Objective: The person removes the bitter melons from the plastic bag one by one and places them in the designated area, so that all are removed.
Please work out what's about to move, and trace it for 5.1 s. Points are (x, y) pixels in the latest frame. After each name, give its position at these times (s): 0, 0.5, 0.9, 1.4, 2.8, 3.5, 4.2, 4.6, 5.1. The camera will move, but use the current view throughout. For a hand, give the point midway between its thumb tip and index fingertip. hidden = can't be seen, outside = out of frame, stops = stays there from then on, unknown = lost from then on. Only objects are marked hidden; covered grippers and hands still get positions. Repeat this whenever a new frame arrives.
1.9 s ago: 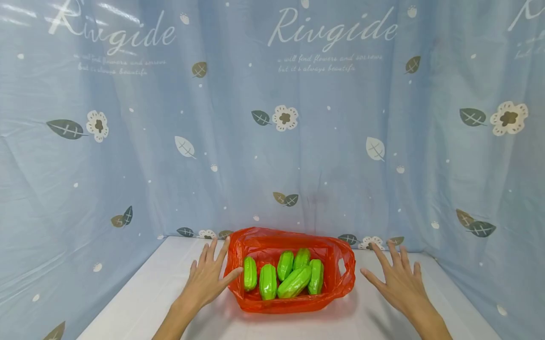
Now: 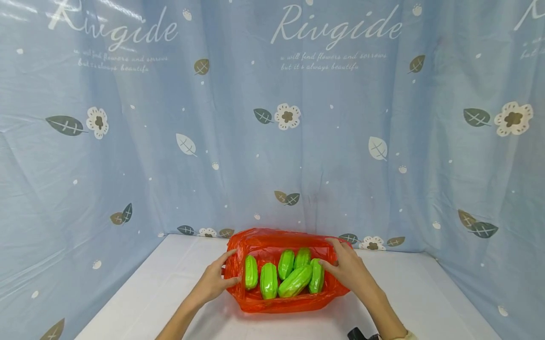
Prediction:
green bitter melon: (317, 277) (317, 277) (317, 277) (317, 277) (316, 277) (315, 276) (306, 276) (309, 271) (311, 267)
right hand: (322, 254) (316, 260) (315, 263) (314, 268) (311, 274) (309, 274) (301, 273) (304, 267) (304, 262)

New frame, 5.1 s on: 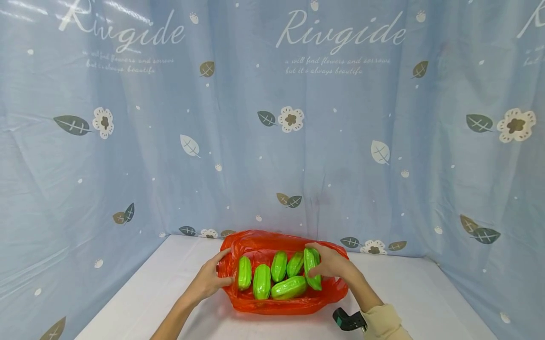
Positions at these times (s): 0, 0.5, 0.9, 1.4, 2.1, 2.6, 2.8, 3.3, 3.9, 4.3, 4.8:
green bitter melon: (313, 269) (315, 265) (321, 263) (333, 261) (354, 256) (363, 259) (364, 259) (361, 264) (358, 266) stops
right hand: (306, 264) (309, 259) (316, 256) (329, 253) (350, 250) (358, 253) (360, 254) (356, 258) (351, 261) stops

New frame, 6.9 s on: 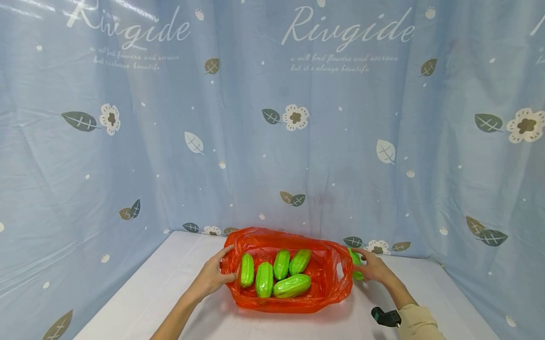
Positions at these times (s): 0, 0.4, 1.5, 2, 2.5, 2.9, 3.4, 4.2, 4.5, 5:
right hand: (351, 261) (353, 258) (337, 236) (321, 236) (315, 243) (318, 240) (319, 225) (288, 257) (286, 279) (284, 287)

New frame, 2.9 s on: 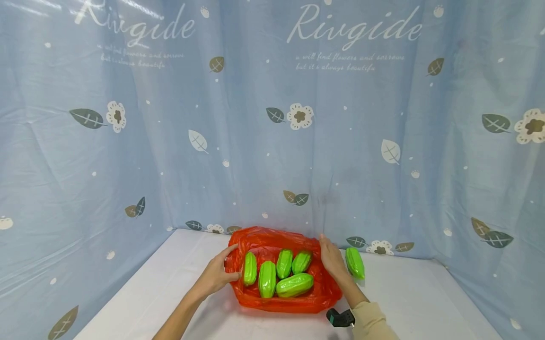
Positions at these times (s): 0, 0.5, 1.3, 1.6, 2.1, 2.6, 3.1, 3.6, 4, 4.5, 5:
green bitter melon: (295, 285) (295, 285) (295, 285) (295, 285) (292, 285) (291, 285) (291, 286) (291, 286) (294, 285) (302, 278) (310, 269)
right hand: (321, 239) (323, 225) (291, 256) (289, 278) (287, 286) (287, 292) (288, 292) (288, 291) (290, 289) (295, 280) (302, 269)

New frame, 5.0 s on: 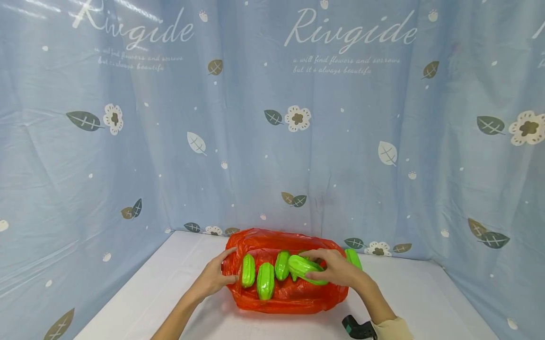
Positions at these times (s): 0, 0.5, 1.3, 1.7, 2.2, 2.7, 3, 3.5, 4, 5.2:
green bitter melon: (307, 270) (321, 264) (350, 262) (361, 264) (370, 266) (371, 267) (373, 268) (374, 269) (372, 270) (368, 268)
right hand: (300, 270) (315, 263) (346, 256) (357, 257) (370, 258) (372, 260) stops

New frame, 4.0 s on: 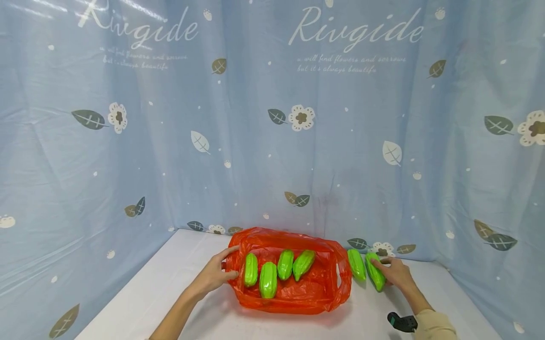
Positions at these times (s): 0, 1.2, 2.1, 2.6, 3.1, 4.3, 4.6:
right hand: (380, 264) (377, 261) (365, 248) (348, 241) (333, 234) (308, 251) (306, 255)

